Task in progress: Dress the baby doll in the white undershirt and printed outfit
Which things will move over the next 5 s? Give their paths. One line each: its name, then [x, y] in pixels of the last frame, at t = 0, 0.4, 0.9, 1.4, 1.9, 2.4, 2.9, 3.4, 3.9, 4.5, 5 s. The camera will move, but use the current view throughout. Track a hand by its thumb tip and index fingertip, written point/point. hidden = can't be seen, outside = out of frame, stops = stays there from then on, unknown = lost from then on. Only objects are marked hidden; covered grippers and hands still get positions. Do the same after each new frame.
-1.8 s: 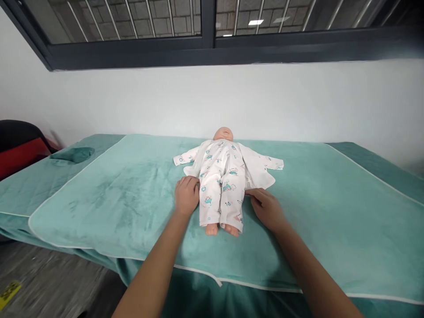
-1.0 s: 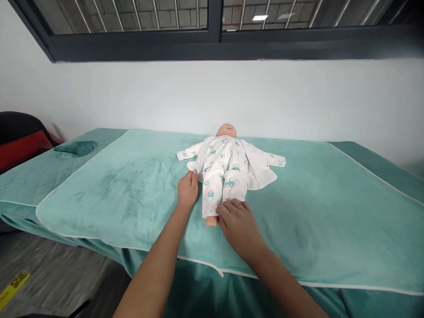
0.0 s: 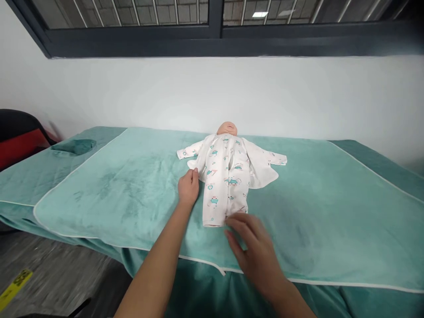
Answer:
left hand: [196, 170]/[196, 182] [196, 170]/[197, 182] [196, 170]/[196, 182] [196, 170]/[196, 182] [196, 170]/[195, 182] [197, 171]/[196, 182] [197, 171]/[196, 182] [197, 171]/[197, 182] [197, 171]/[197, 182] [197, 171]/[197, 182] [196, 171]/[193, 169]
right hand: [230, 234]/[225, 226] [246, 222]/[242, 220] [248, 241]/[240, 240] [235, 162]/[232, 154] [220, 140]/[223, 138] [215, 135]/[217, 134] [218, 135]/[218, 137] [231, 157]/[225, 156] [226, 150]/[221, 151] [215, 139]/[219, 140] [213, 139]/[211, 138]

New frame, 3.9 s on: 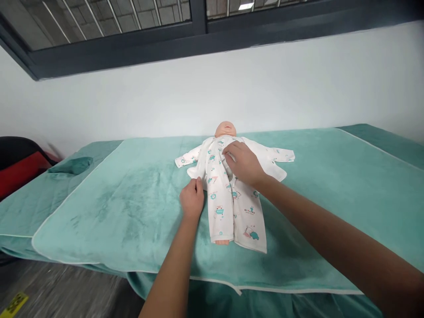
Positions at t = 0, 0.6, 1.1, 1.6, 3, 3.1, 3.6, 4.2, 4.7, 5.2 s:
white printed baby pants: [233, 192] [232, 192] [230, 192] [231, 200] stops
left hand: [198, 180]/[200, 192] [198, 181]/[200, 192] [197, 180]/[194, 178] [197, 177]/[191, 172] [220, 178]/[220, 170] [222, 180]/[223, 170] [233, 181]/[240, 179] [229, 135]/[233, 139] [228, 137]/[229, 134] [228, 137]/[233, 136]
right hand: [227, 155]/[221, 156] [214, 142]/[218, 143] [212, 142]/[210, 142] [213, 143]/[212, 140] [214, 141]/[211, 135] [218, 138]/[213, 132] [237, 137]/[232, 137] [254, 144]/[261, 145] [253, 146]/[262, 150] [236, 136]/[230, 139]

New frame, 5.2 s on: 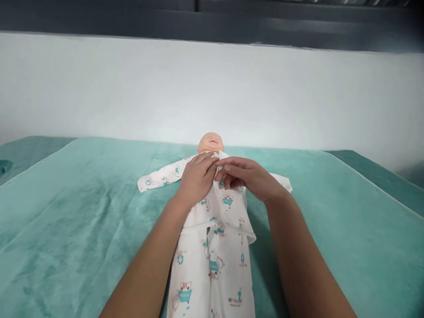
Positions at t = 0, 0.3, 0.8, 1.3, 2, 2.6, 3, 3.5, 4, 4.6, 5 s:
left hand: [215, 163]/[222, 160] [222, 165]/[217, 166] [204, 158]/[212, 151] [203, 158]/[214, 150] [203, 158]/[215, 154] [204, 158]/[216, 154] [204, 159]/[217, 155] [205, 158]/[216, 155] [205, 158]/[216, 155] [204, 158]/[216, 153] [204, 158]/[217, 152]
right hand: [226, 167]/[218, 167] [233, 156]/[231, 156] [215, 157]/[218, 162] [217, 147]/[215, 153] [219, 154]/[215, 157] [217, 153]/[215, 156] [218, 153]/[215, 155] [219, 153]/[217, 159] [216, 157]/[216, 155] [215, 156]/[212, 154] [214, 157]/[212, 154]

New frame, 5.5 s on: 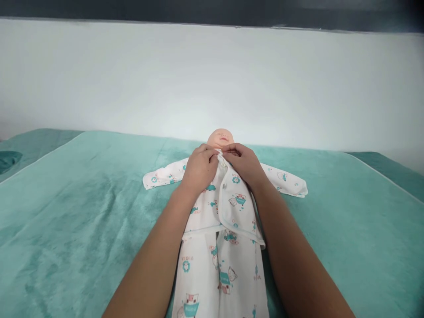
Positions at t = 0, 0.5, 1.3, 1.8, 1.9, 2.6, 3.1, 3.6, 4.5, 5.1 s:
right hand: [225, 156]/[223, 151] [224, 155]/[224, 156] [223, 157]/[223, 153] [225, 159]/[222, 152] [225, 158]/[222, 152] [224, 156]/[224, 152] [225, 154]/[225, 155] [228, 154]/[227, 155] [225, 151]/[225, 155] [231, 148]/[230, 151]

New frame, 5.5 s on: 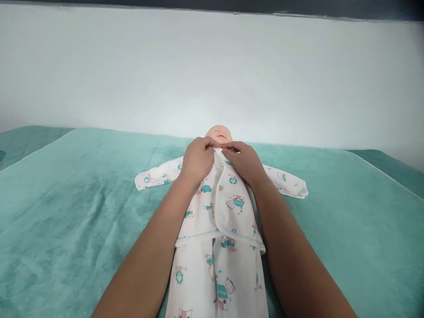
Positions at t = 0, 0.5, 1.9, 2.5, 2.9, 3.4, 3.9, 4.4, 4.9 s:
left hand: [210, 150]/[220, 149] [215, 151]/[223, 148] [208, 150]/[215, 152] [215, 155]/[219, 158] [216, 162]/[220, 167] [220, 161]/[218, 168] [219, 163]/[219, 172] stops
right hand: [226, 152]/[221, 151] [228, 146]/[225, 150] [232, 145]/[230, 152] [234, 138]/[237, 156] [221, 169]/[239, 178] [225, 164]/[232, 173] [225, 170]/[225, 167] [224, 174]/[223, 169] [224, 175]/[223, 166]

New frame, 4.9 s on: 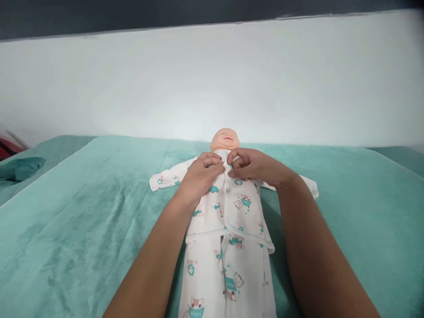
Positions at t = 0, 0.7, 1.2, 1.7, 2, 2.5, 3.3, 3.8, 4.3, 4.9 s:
left hand: [226, 166]/[225, 173] [225, 167]/[226, 174] [225, 163]/[225, 171] [223, 165]/[223, 164] [224, 162]/[224, 161] [217, 186]/[224, 191] [228, 199]/[230, 202] [230, 196]/[231, 199] [230, 195]/[231, 200] [227, 191]/[230, 202]
right hand: [230, 175]/[230, 167] [229, 175]/[231, 167] [228, 173]/[229, 166] [229, 167]/[228, 168] [227, 160]/[231, 167] [234, 167]/[241, 189] [238, 195]/[238, 203] [244, 190]/[246, 201] [242, 193]/[244, 201] [239, 195]/[239, 205]

